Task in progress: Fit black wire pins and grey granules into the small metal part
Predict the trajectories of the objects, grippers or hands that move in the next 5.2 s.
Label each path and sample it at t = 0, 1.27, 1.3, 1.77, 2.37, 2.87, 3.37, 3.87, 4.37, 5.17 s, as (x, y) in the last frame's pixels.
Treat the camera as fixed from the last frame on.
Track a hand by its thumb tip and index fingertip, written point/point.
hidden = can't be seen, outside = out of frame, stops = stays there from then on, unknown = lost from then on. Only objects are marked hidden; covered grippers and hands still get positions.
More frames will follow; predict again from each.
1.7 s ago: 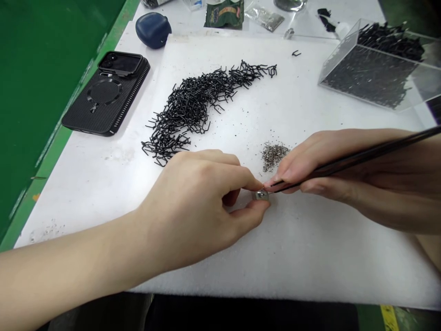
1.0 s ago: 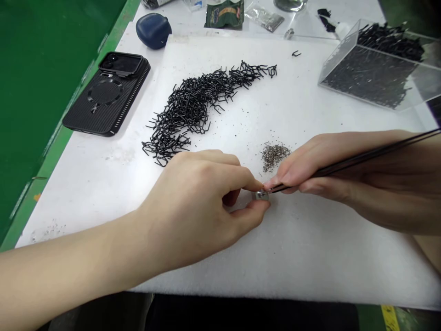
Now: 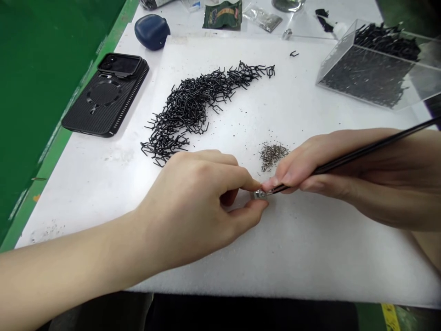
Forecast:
small silver metal part: (259, 194) (260, 194) (260, 194) (260, 194) (258, 193) (255, 195) (257, 196) (260, 185) (266, 156) (271, 150)
black tweezers: (354, 157) (352, 157) (352, 157) (354, 155) (342, 171) (354, 176) stops
black wire pin: hidden hidden hidden hidden hidden hidden hidden (336, 102) (327, 117) (298, 145)
left hand: (256, 198)/(256, 200) (255, 195)/(253, 200) (255, 196)/(253, 200) (255, 196)/(257, 198) (251, 194)/(255, 196) (250, 198)/(255, 195) (251, 204)/(255, 199) (258, 199)/(266, 189) (276, 174)/(296, 143) (284, 166)/(282, 139)
right hand: (290, 189)/(285, 186) (292, 192)/(289, 187) (292, 191)/(289, 186) (291, 188)/(288, 183) (348, 155)/(330, 153) (225, 102)/(221, 113) (225, 107)/(219, 111) (323, 109)/(340, 110) unknown

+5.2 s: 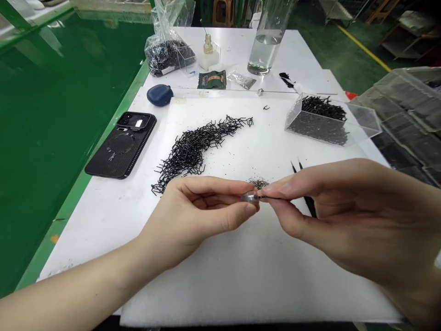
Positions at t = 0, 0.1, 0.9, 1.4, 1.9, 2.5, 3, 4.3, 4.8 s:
small silver metal part: (251, 198) (251, 198) (251, 199) (254, 206) (258, 214) (256, 210) (256, 207) (254, 234) (254, 234)
black wire pin: (265, 197) (265, 197) (265, 198) (271, 206) (275, 216) (276, 211) (277, 209) (290, 186) (293, 181)
left hand: (260, 208)/(256, 190) (260, 210)/(257, 189) (261, 210)/(259, 189) (261, 223)/(258, 199) (272, 239)/(261, 210) (266, 228)/(260, 206) (269, 224)/(262, 202) (271, 250)/(283, 220) (257, 248)/(299, 194)
right hand: (269, 202)/(273, 189) (270, 203)/(274, 191) (272, 201)/(277, 198) (275, 205)/(287, 212) (278, 211)/(289, 225) (272, 211)/(282, 218) (276, 207)/(285, 212) (282, 190)/(312, 174) (283, 186)/(320, 164)

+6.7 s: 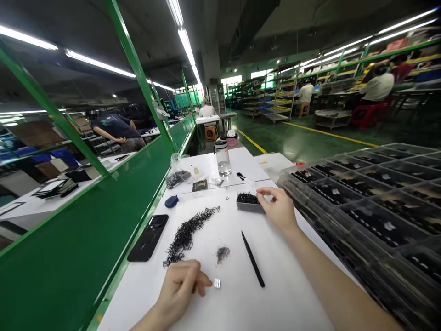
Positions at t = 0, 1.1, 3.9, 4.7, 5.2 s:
dark green snack packet: (200, 186) (204, 177) outside outside hidden
left hand: (209, 271)/(208, 278) (210, 175)/(205, 173) outside unknown
right hand: (257, 191)/(260, 183) (239, 204)/(237, 196) outside unknown

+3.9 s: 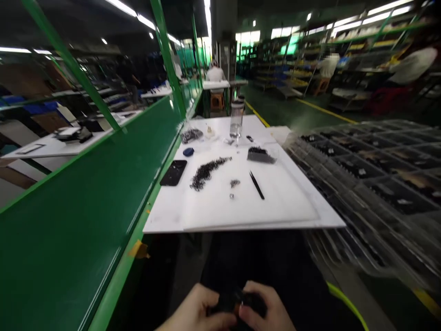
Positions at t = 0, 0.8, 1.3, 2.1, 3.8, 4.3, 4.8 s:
dark green snack packet: (238, 302) (233, 292) (236, 301) (237, 287) (373, 318) hidden hidden
left hand: (241, 318)/(239, 322) (235, 321)/outside (230, 317)/(241, 324) (233, 317)/(233, 324) unknown
right hand: (234, 307)/(232, 293) (238, 326)/(242, 324) (238, 326)/(244, 330) (237, 326)/outside (376, 305)/(382, 310) (332, 304)/(332, 289) (299, 210)/(293, 199)

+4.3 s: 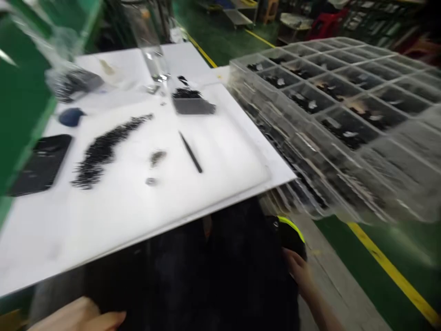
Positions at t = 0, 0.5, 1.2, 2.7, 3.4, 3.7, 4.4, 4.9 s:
black tweezers: (191, 153) (191, 153) (190, 156) (171, 124) (180, 125) (181, 128) (181, 130) (180, 125)
right hand: (278, 256)/(279, 241) (238, 192)/(225, 182) (169, 152)/(172, 143) (152, 144)/(149, 135) (160, 149)/(162, 150) stops

